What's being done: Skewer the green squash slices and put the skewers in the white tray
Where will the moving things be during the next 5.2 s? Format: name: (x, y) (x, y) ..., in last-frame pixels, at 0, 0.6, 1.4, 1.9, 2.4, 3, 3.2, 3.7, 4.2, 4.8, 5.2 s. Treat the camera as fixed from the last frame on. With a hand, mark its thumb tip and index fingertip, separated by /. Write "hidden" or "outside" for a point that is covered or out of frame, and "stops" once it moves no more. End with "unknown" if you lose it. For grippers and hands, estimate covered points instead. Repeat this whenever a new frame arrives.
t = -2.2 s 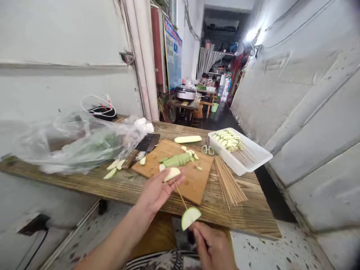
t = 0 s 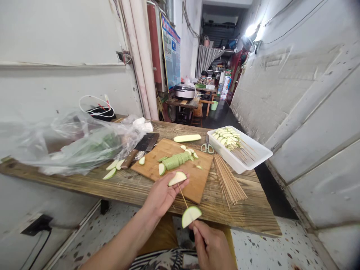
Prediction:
half-moon green squash slice: (191, 216) (191, 214) (193, 215) (193, 214) (193, 214) (195, 210) (196, 207) (198, 202) (195, 205) (186, 213) (187, 213)
half-moon green squash slice: (177, 178) (178, 176) (180, 179) (182, 180) (182, 180) (189, 188) (194, 194) (195, 189) (192, 193) (182, 201) (182, 202)
half-moon green squash slice: (162, 169) (162, 169) (162, 169) (162, 169) (162, 169) (162, 169) (162, 169) (162, 169) (162, 166) (169, 173) (169, 173)
bamboo skewer: (184, 200) (184, 199) (186, 199) (187, 200) (187, 199) (191, 198) (192, 195) (195, 191) (191, 193) (181, 199) (181, 200)
left hand: (176, 173)/(181, 171) (176, 170)/(182, 169) (178, 172)/(183, 171) (180, 172)/(185, 171) (180, 173)/(185, 173) (188, 181)/(194, 180) (192, 184)/(198, 184) (167, 174)/(160, 161) (163, 171)/(165, 168) (168, 173)/(171, 169) (168, 173)/(169, 169)
right hand: (197, 230)/(188, 236) (197, 230)/(189, 235) (198, 231)/(188, 230) (199, 230)/(189, 228) (197, 228)/(188, 227) (201, 226)/(192, 225) (201, 222)/(191, 218) (203, 214)/(194, 214) (199, 216)/(191, 218) (192, 226)/(185, 234) (192, 227)/(186, 234)

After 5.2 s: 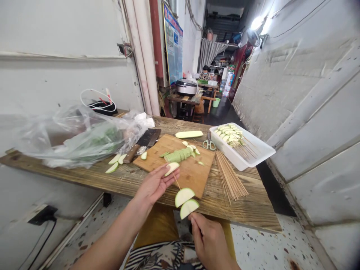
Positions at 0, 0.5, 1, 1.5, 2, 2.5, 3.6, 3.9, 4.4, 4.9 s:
half-moon green squash slice: (189, 208) (190, 207) (190, 208) (190, 207) (190, 207) (190, 204) (190, 203) (190, 204) (190, 204) (192, 199)
half-moon green squash slice: (184, 197) (185, 195) (186, 197) (186, 195) (186, 195) (186, 193) (186, 192) (186, 192) (186, 192) (189, 187)
half-moon green squash slice: (172, 168) (174, 168) (175, 170) (178, 169) (179, 170) (181, 171) (182, 174) (182, 174) (183, 175) (187, 177)
bamboo skewer: (183, 195) (184, 194) (185, 195) (185, 193) (185, 193) (186, 192) (186, 192) (186, 192) (186, 192) (189, 188)
left hand: (170, 168)/(172, 165) (172, 168)/(174, 163) (173, 169)/(175, 165) (175, 165)/(178, 163) (176, 166)/(178, 164) (178, 167)/(179, 165) (180, 169)/(181, 168) (180, 170)/(181, 168) (180, 171)/(182, 170) (185, 174)/(188, 174)
right hand: (194, 221)/(188, 228) (196, 220)/(189, 226) (196, 221)/(188, 226) (195, 219)/(187, 224) (196, 219)/(189, 225) (196, 218)/(188, 221) (195, 217)/(187, 219) (195, 216)/(187, 218) (195, 216)/(186, 216) (198, 211)/(189, 212)

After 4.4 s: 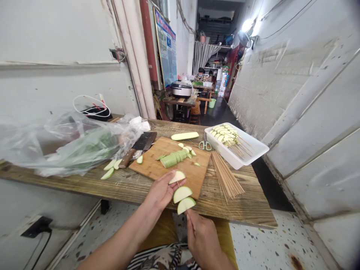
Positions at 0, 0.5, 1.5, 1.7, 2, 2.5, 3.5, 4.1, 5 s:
half-moon green squash slice: (186, 205) (188, 200) (189, 201) (190, 201) (190, 202) (190, 202) (190, 204) (196, 199) (209, 196)
half-moon green squash slice: (182, 194) (185, 189) (186, 190) (187, 190) (186, 191) (186, 192) (186, 192) (193, 188) (207, 186)
half-moon green squash slice: (177, 177) (182, 178) (183, 180) (183, 180) (183, 181) (183, 182) (183, 182) (190, 178) (205, 176)
bamboo skewer: (182, 194) (185, 189) (186, 190) (187, 190) (186, 191) (186, 192) (186, 192) (193, 188) (207, 186)
left hand: (175, 173)/(177, 172) (180, 176)/(184, 175) (154, 166)/(151, 159) (155, 162)/(156, 156) (159, 160)/(162, 153) (160, 165)/(161, 161) unknown
right hand: (191, 217)/(182, 218) (193, 212)/(185, 213) (195, 211)/(188, 216) (195, 211)/(188, 217) (194, 211)/(188, 218) (194, 212)/(188, 218) (195, 213)/(188, 219) (200, 210)/(194, 215) (213, 205)/(208, 211)

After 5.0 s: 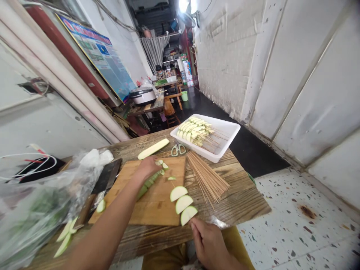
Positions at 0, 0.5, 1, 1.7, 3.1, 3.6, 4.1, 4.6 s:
half-moon green squash slice: (188, 214) (188, 217) (192, 216) (168, 249) (166, 250) (168, 246) stops
half-moon green squash slice: (183, 203) (183, 205) (188, 204) (162, 232) (159, 235) (161, 232) stops
half-moon green squash slice: (178, 193) (178, 194) (182, 192) (154, 216) (151, 221) (153, 219) (154, 219) (157, 218)
small green squash slice: (159, 162) (165, 161) (172, 160) (154, 187) (155, 186) (160, 189) (160, 191) (162, 194)
bamboo skewer: (183, 203) (183, 205) (188, 204) (162, 232) (159, 235) (161, 232) stops
left hand: (160, 166)/(158, 161) (163, 169)/(166, 167) (171, 165)/(173, 162) (139, 200)/(143, 188) (143, 199)/(143, 195) (144, 202)/(145, 197) (145, 202)/(145, 199) (147, 203)/(148, 201)
right hand: (195, 226)/(191, 235) (194, 227)/(189, 236) (198, 228)/(194, 239) (174, 269)/(168, 269) outside/(167, 269) (174, 266)/(169, 260) (174, 266)/(170, 262) (176, 266)/(173, 266)

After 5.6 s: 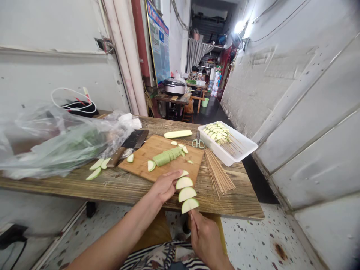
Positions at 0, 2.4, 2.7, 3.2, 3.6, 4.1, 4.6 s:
left hand: (183, 173)/(185, 173) (170, 181)/(170, 185) (171, 179)/(167, 187) (171, 180)/(167, 188) (171, 180)/(168, 187) (171, 180)/(169, 186) (171, 181)/(171, 185)
right hand: (193, 216)/(187, 221) (223, 157)/(224, 159) (224, 171)/(225, 174) (225, 172)/(227, 171) (227, 173)/(229, 170) (229, 171)/(231, 173) (230, 174)/(229, 169)

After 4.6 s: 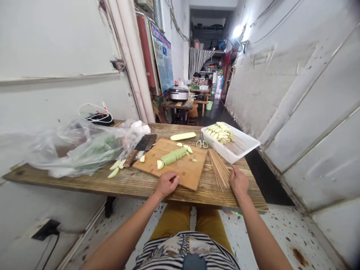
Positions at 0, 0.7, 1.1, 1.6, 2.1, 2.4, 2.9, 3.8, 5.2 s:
half-moon green squash slice: (160, 164) (159, 163) (157, 162) (158, 161) (162, 161) (166, 164) (173, 165) (173, 164) (177, 165)
small green squash scrap: hidden hidden (150, 161) (154, 148) stops
bamboo skewer: hidden hidden hidden (226, 165) (184, 179) (175, 185) (179, 183) (182, 180) (184, 179)
left hand: (178, 176)/(178, 180) (161, 166)/(160, 159) (154, 163)/(154, 155) (156, 163)/(164, 158) (161, 160)/(163, 158) (164, 164)/(166, 162) (171, 165)/(171, 162) (172, 164)/(172, 162) (175, 161)/(176, 160)
right hand: (233, 170)/(232, 166) (233, 171)/(231, 168) (232, 171)/(230, 168) (233, 170)/(231, 167) (196, 199)/(191, 193) (189, 206)/(182, 201) (186, 193)/(180, 186) (188, 190)/(182, 184) (189, 189)/(183, 183)

